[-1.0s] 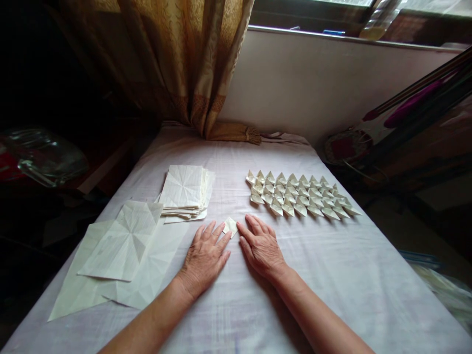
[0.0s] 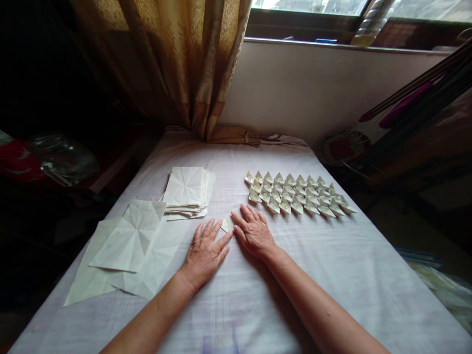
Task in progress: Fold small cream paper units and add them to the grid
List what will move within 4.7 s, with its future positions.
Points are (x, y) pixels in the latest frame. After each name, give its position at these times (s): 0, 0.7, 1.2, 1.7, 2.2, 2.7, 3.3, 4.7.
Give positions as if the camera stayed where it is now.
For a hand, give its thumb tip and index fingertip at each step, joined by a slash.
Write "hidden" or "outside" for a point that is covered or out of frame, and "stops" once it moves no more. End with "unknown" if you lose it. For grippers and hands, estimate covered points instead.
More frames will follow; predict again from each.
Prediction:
small folded cream paper unit: (227, 225) (236, 235) (235, 233) (234, 233) (234, 234) (234, 235) (233, 234) (236, 229)
left hand: (228, 247)/(233, 233) (228, 250)/(234, 239) (234, 241)/(235, 236) (229, 235)/(229, 236) (228, 231)/(226, 234) (228, 229)/(226, 232) (228, 229)/(226, 231) (233, 227)/(232, 229)
right hand: (236, 227)/(232, 214) (247, 245)/(242, 230) (239, 242)/(234, 236) (241, 234)/(239, 236) (242, 228)/(244, 233) (242, 227)/(244, 233) (238, 228)/(239, 229) (248, 230)/(243, 230)

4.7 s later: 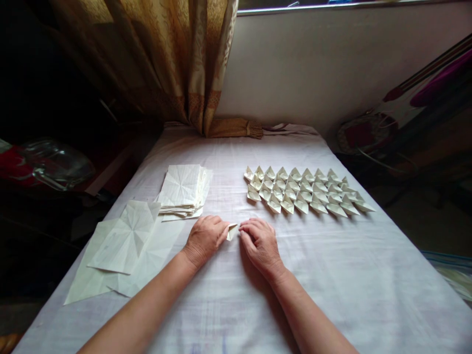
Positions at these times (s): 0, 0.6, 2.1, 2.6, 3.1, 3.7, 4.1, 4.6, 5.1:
small folded cream paper unit: (232, 231) (228, 236) (227, 245) (227, 245) (226, 245) (226, 245) (227, 245) (229, 245) (230, 241)
left hand: (227, 228)/(227, 230) (223, 241)/(229, 247) (218, 249)/(217, 251) (218, 245)/(216, 250) (220, 244)/(216, 248) (220, 244)/(216, 247) (220, 245)/(217, 247) (219, 246)/(223, 246) (224, 245)/(228, 244)
right hand: (244, 231)/(238, 231) (236, 241)/(226, 231) (235, 247)/(235, 252) (236, 246)/(234, 247) (232, 247)/(233, 249) (231, 247)/(232, 248) (237, 247)/(235, 249) (239, 248)/(237, 249) (236, 253)/(232, 240)

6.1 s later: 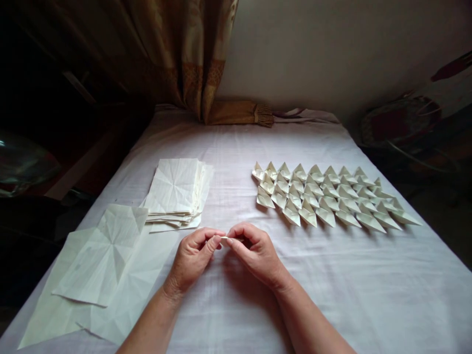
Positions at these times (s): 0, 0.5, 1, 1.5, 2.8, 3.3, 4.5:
left hand: (221, 237)/(224, 237) (220, 240)/(217, 241) (220, 239)/(216, 244) (223, 243)/(222, 245) (219, 235)/(222, 236) (221, 237)/(219, 232) (219, 236)/(216, 237)
right hand: (228, 239)/(230, 244) (230, 239)/(231, 244) (231, 241)/(231, 247) (228, 241)/(229, 246) (233, 236)/(231, 244) (233, 236)/(233, 246) (228, 244)/(230, 256)

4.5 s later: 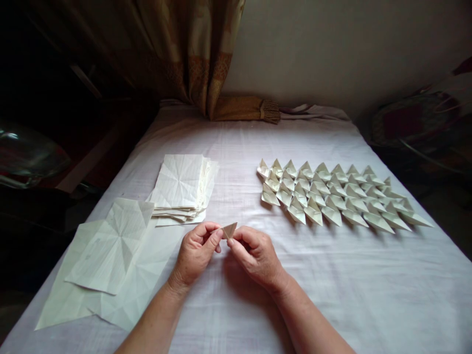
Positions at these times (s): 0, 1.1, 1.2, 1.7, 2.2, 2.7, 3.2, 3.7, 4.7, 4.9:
left hand: (224, 230)/(221, 232) (226, 237)/(229, 234) (227, 237)/(229, 234) (228, 238)/(230, 228) (224, 237)/(230, 226) (220, 235)/(227, 228) (218, 235)/(226, 229) (223, 235)/(222, 234) (226, 235)/(216, 229) (227, 235)/(221, 231)
right hand: (232, 239)/(235, 250) (232, 233)/(233, 235) (232, 234)/(233, 231) (235, 238)/(232, 233) (237, 236)/(229, 230) (241, 235)/(229, 225) (240, 235)/(229, 228) (240, 234)/(228, 235) (233, 234)/(229, 239) (232, 234)/(232, 242)

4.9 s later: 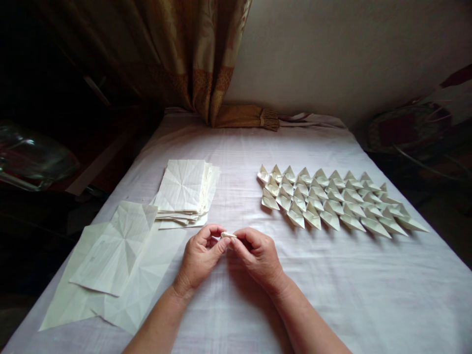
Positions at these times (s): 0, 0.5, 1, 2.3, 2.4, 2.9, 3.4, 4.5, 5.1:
small folded cream paper unit: (229, 237) (225, 241) (226, 239) (222, 245) (222, 245) (223, 238) (228, 240) (228, 248) (229, 235)
left hand: (229, 239)/(223, 235) (224, 233)/(220, 236) (225, 234)/(224, 234) (223, 233)/(220, 241) (224, 234)/(220, 241) (223, 238)/(220, 244) (226, 241)/(225, 245) (226, 247)/(222, 255) (228, 237)/(224, 243)
right hand: (233, 238)/(233, 246) (229, 242)/(231, 256) (228, 244)/(231, 253) (225, 247)/(224, 258) (225, 247)/(227, 259) (229, 242)/(231, 255) (235, 236)/(235, 243) (232, 246)/(234, 254) (229, 238)/(231, 244)

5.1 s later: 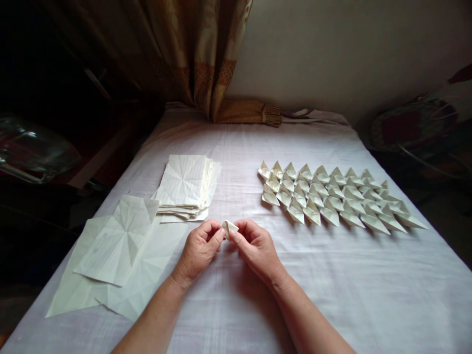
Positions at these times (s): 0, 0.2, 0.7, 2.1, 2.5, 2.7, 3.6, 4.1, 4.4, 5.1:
small folded cream paper unit: (229, 229) (229, 228) (226, 233) (228, 234) (230, 230) (230, 234) (230, 234) (228, 233) (228, 234) (228, 240)
left hand: (228, 230)/(225, 236) (227, 228)/(223, 234) (231, 236)/(227, 241) (232, 242)/(224, 244) (229, 235)/(230, 238) (231, 238)/(236, 241) (230, 234)/(230, 242) (229, 232)/(225, 243) (228, 231)/(224, 242) (227, 233)/(225, 246)
right hand: (230, 231)/(232, 237) (228, 234)/(232, 248) (230, 233)/(233, 244) (234, 235)/(237, 248) (234, 232)/(235, 242) (234, 231)/(233, 239) (237, 228)/(237, 239) (236, 228)/(237, 241) (236, 229)/(238, 244) (234, 233)/(238, 249)

